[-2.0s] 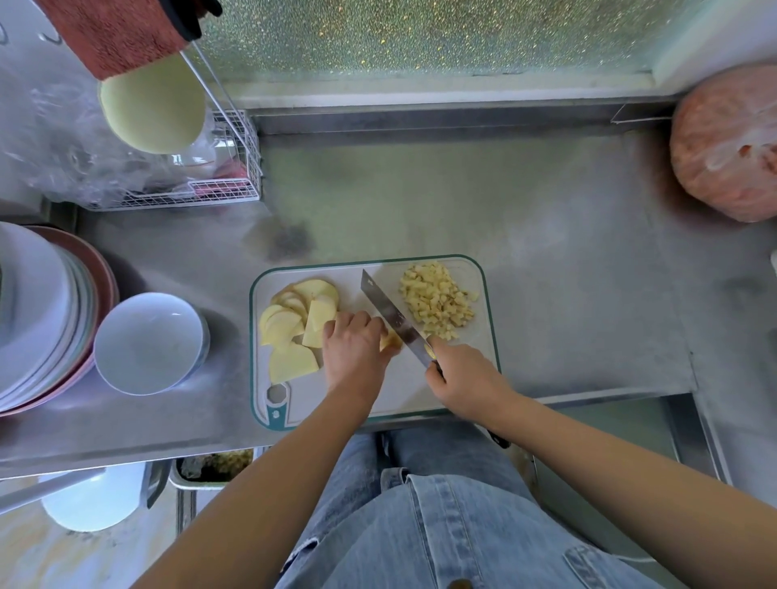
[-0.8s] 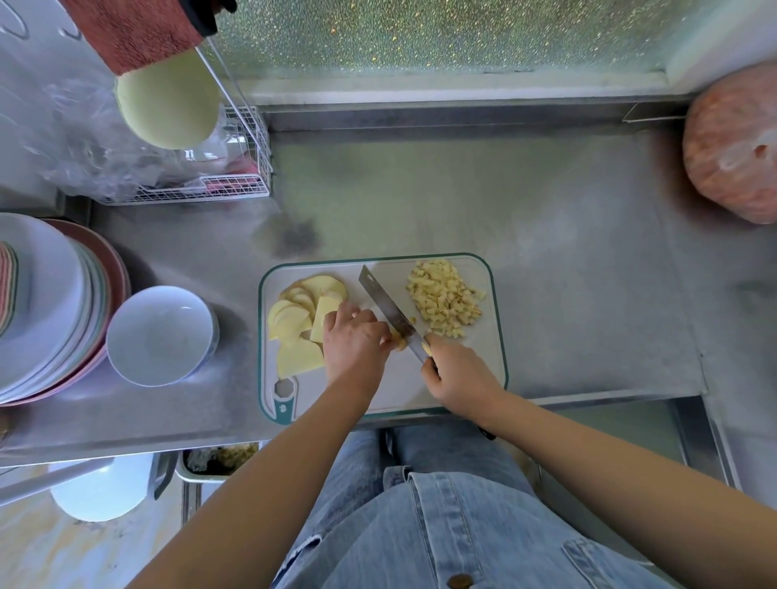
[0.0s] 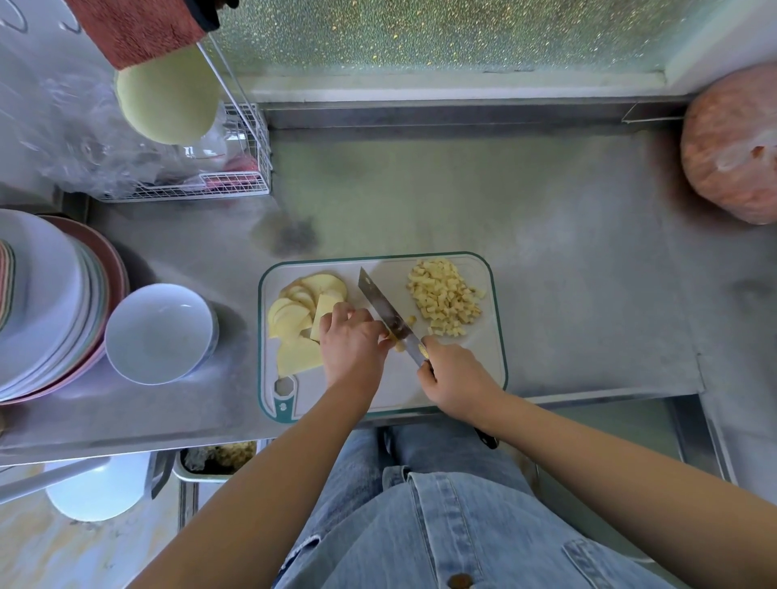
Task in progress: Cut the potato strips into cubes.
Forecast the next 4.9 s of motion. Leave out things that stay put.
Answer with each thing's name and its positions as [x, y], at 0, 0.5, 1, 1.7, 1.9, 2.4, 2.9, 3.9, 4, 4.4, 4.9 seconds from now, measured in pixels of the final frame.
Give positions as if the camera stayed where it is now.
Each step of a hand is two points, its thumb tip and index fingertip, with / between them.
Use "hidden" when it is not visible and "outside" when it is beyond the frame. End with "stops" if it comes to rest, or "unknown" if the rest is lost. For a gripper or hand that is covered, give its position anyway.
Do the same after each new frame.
cleaver with black handle: [396, 322] [399, 308] [400, 311] [399, 307] [408, 290] [405, 358] [408, 336] [406, 300] stops
small bunch of potato strips: [392, 338] [391, 339] [392, 336] [392, 333] [395, 336] [405, 329] [423, 323] hidden hidden hidden hidden
left hand: [389, 342]/[381, 343] [386, 348]/[378, 345] [385, 339]/[378, 343] [386, 328]/[381, 333] [385, 331]/[377, 325] [356, 351]/[352, 338] [354, 332]/[353, 318] [327, 304]/[337, 267] [332, 303]/[344, 277] [333, 304]/[334, 304] [334, 305]/[328, 286]
right hand: [422, 362]/[426, 363] [424, 352]/[427, 358] [416, 354]/[415, 352] [416, 347]/[414, 345] [422, 329]/[426, 336] [432, 386]/[442, 396] [434, 366]/[449, 377] [426, 330]/[438, 341] [427, 331]/[439, 342] [426, 330]/[432, 342] [427, 330]/[432, 343]

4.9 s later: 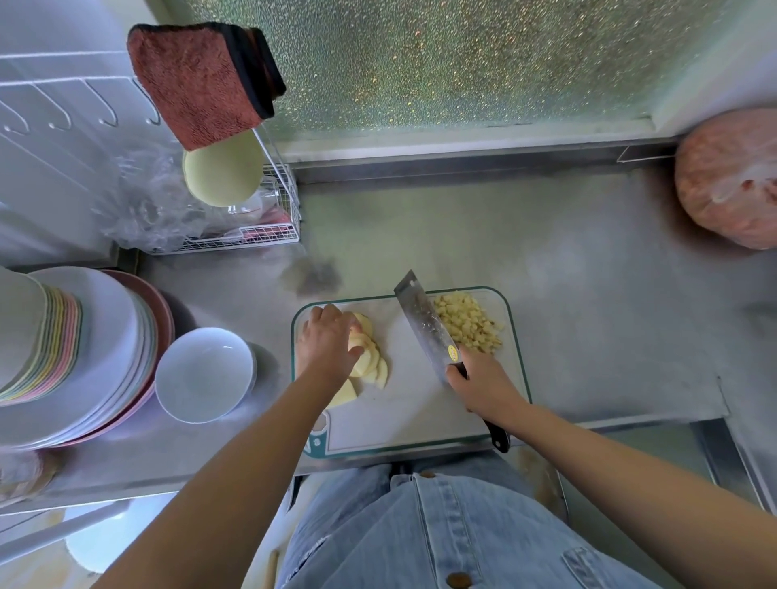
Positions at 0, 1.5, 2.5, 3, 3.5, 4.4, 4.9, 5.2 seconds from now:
cleaver with black handle: [431, 333] [452, 339] [441, 343] [444, 339] [454, 326] [442, 347] stops
potato slices, cut into strips: [361, 352] [425, 366] [416, 360] [416, 360] [416, 360] [424, 362] stops
rounded potato slice: [361, 323] [361, 323] [361, 323] [363, 327] [406, 325] [421, 353] stops
left hand: [362, 341]/[356, 324] [406, 355]/[400, 363] [394, 342]/[379, 357] [351, 330]/[363, 304] [392, 337]/[386, 327] [409, 364]/[394, 354] [410, 365]/[388, 353] [412, 358]/[396, 350]
right hand: [451, 363]/[457, 375] [476, 369]/[491, 383] [465, 372]/[482, 387] [468, 369]/[486, 383] [470, 357]/[487, 374] [466, 377]/[477, 390] [463, 388]/[472, 398] [467, 388]/[470, 384]

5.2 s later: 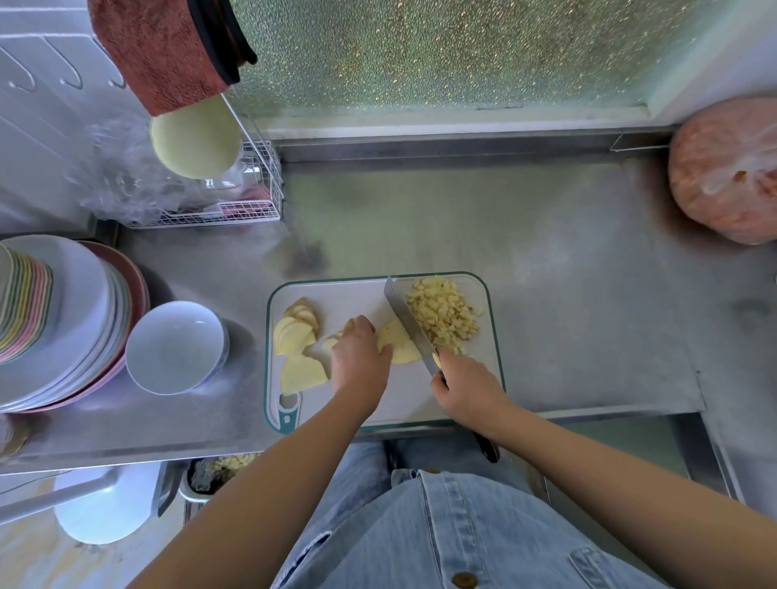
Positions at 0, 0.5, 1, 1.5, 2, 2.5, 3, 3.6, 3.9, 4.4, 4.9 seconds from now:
cleaver with black handle: [416, 333] [414, 329] [412, 333] [411, 322] [407, 332] [410, 321] [406, 334] [402, 325] [401, 334] [394, 325] [394, 334]
left hand: [386, 340]/[371, 331] [400, 344]/[389, 334] [407, 347]/[394, 334] [405, 347]/[394, 333] [397, 346]/[388, 335] [390, 345]/[383, 331] [379, 340]/[373, 338] [381, 343]/[379, 341] [380, 342]/[379, 342] [380, 341]/[375, 339] [377, 349]/[377, 349]
right hand: [438, 371]/[441, 367] [439, 361]/[445, 368] [433, 367]/[436, 369] [432, 355]/[437, 362] [431, 364]/[438, 372] [431, 354]/[436, 360] [432, 368]/[440, 377] [428, 357]/[436, 367] [427, 367]/[436, 380] [416, 357]/[425, 368] [418, 368]/[427, 377]

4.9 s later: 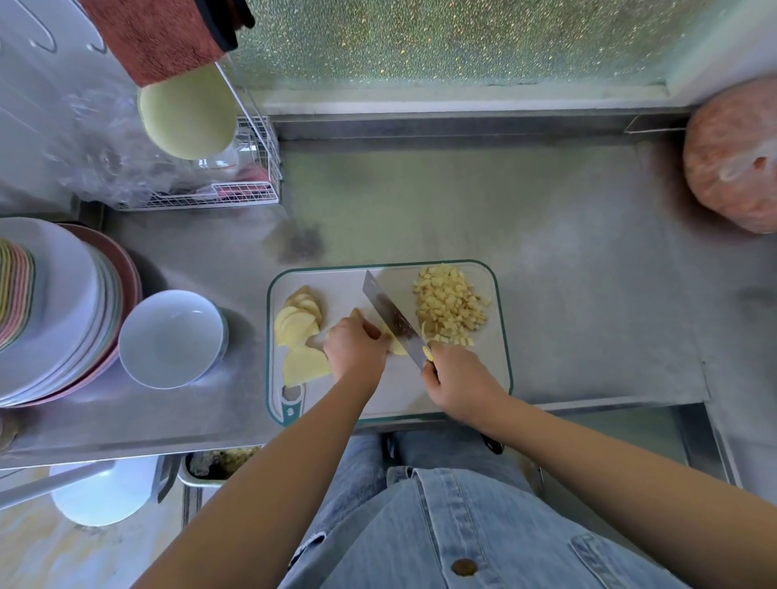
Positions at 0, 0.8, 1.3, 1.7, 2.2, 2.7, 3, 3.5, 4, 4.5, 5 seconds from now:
cleaver with black handle: [402, 325] [401, 327] [392, 322] [440, 300] [450, 302] [473, 293] [473, 294] [462, 291] [452, 302] [444, 298] [441, 308]
potato slices, cut into strips: [396, 344] [395, 347] [395, 346] [404, 339] [411, 343] [389, 327] [389, 327] [407, 341] [411, 336] [410, 326] [409, 328]
left hand: [382, 340]/[382, 340] [381, 342]/[386, 346] [382, 339]/[385, 346] [390, 335]/[384, 321] [400, 345]/[408, 324] [422, 362]/[432, 364] [432, 356]/[436, 350] [396, 330]/[401, 327] [388, 346]/[390, 335] [396, 316]/[400, 302] [379, 355]/[384, 342]
right hand: [426, 361]/[435, 370] [427, 361]/[437, 372] [416, 353]/[423, 365] [455, 329]/[474, 349] [466, 330]/[480, 350] [485, 323]/[498, 345] [483, 324]/[494, 342] [474, 321]/[485, 340] [463, 333]/[478, 352] [458, 328]/[474, 346] [457, 337]/[473, 354]

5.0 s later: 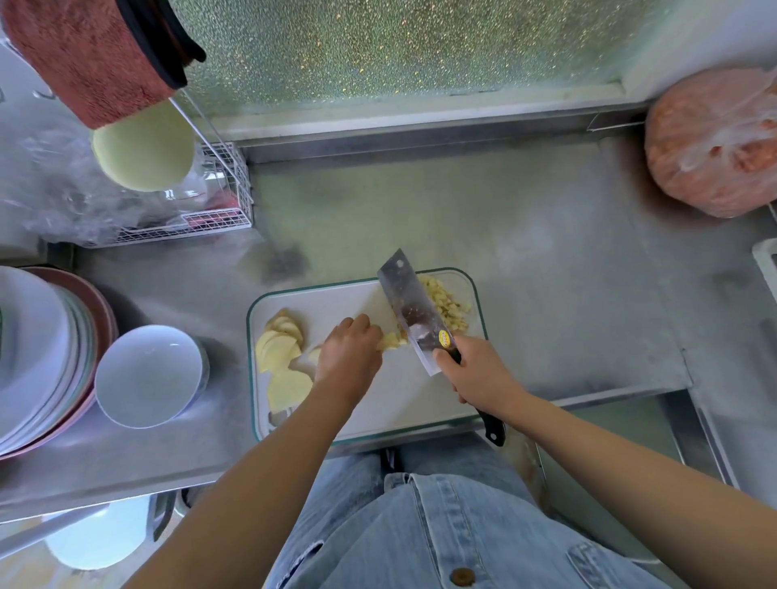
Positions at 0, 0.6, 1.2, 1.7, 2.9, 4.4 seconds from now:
cleaver with black handle: [420, 319] [404, 314] [412, 309] [421, 314] [402, 322] [390, 321]
potato slices, cut into strips: [392, 341] [377, 352] [386, 347] [395, 340] [382, 341] [381, 340]
left hand: [364, 371]/[368, 358] [340, 367]/[340, 357] [382, 357]/[373, 342] [399, 357]/[382, 320] [375, 367]/[363, 339] [367, 357]/[363, 341]
right hand: [438, 348]/[455, 363] [426, 342]/[443, 357] [430, 336]/[447, 352] [441, 342]/[460, 358] [424, 353]/[441, 369] [413, 353]/[423, 365]

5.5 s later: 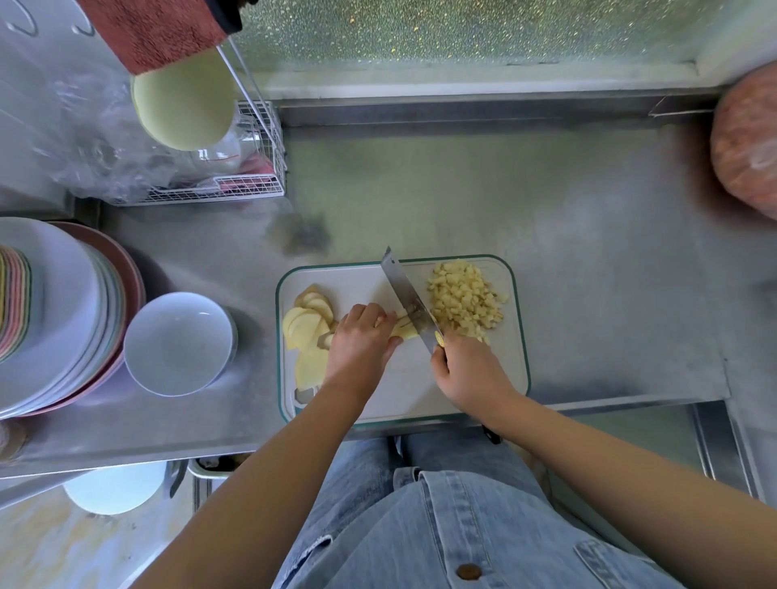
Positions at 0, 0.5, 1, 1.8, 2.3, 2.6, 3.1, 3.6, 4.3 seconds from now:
cleaver with black handle: [418, 310] [415, 307] [409, 310] [404, 310] [404, 306] [399, 310] [393, 315] stops
potato slices, cut into strips: [404, 327] [404, 327] [398, 330] [393, 333] [390, 334] [393, 334] [391, 337] stops
left hand: [392, 348]/[387, 324] [392, 348]/[386, 326] [389, 355]/[380, 333] [390, 353]/[378, 333] [390, 350]/[380, 329] [381, 343]/[375, 338] [381, 344]/[379, 341] [372, 343]/[368, 341] [374, 339]/[372, 342]
right hand: [439, 346]/[446, 358] [435, 342]/[441, 351] [431, 346]/[437, 354] [426, 345]/[434, 357] [422, 343]/[429, 354] [423, 345]/[429, 354] [415, 352]/[421, 357] [420, 350]/[427, 358] [417, 348]/[422, 353]

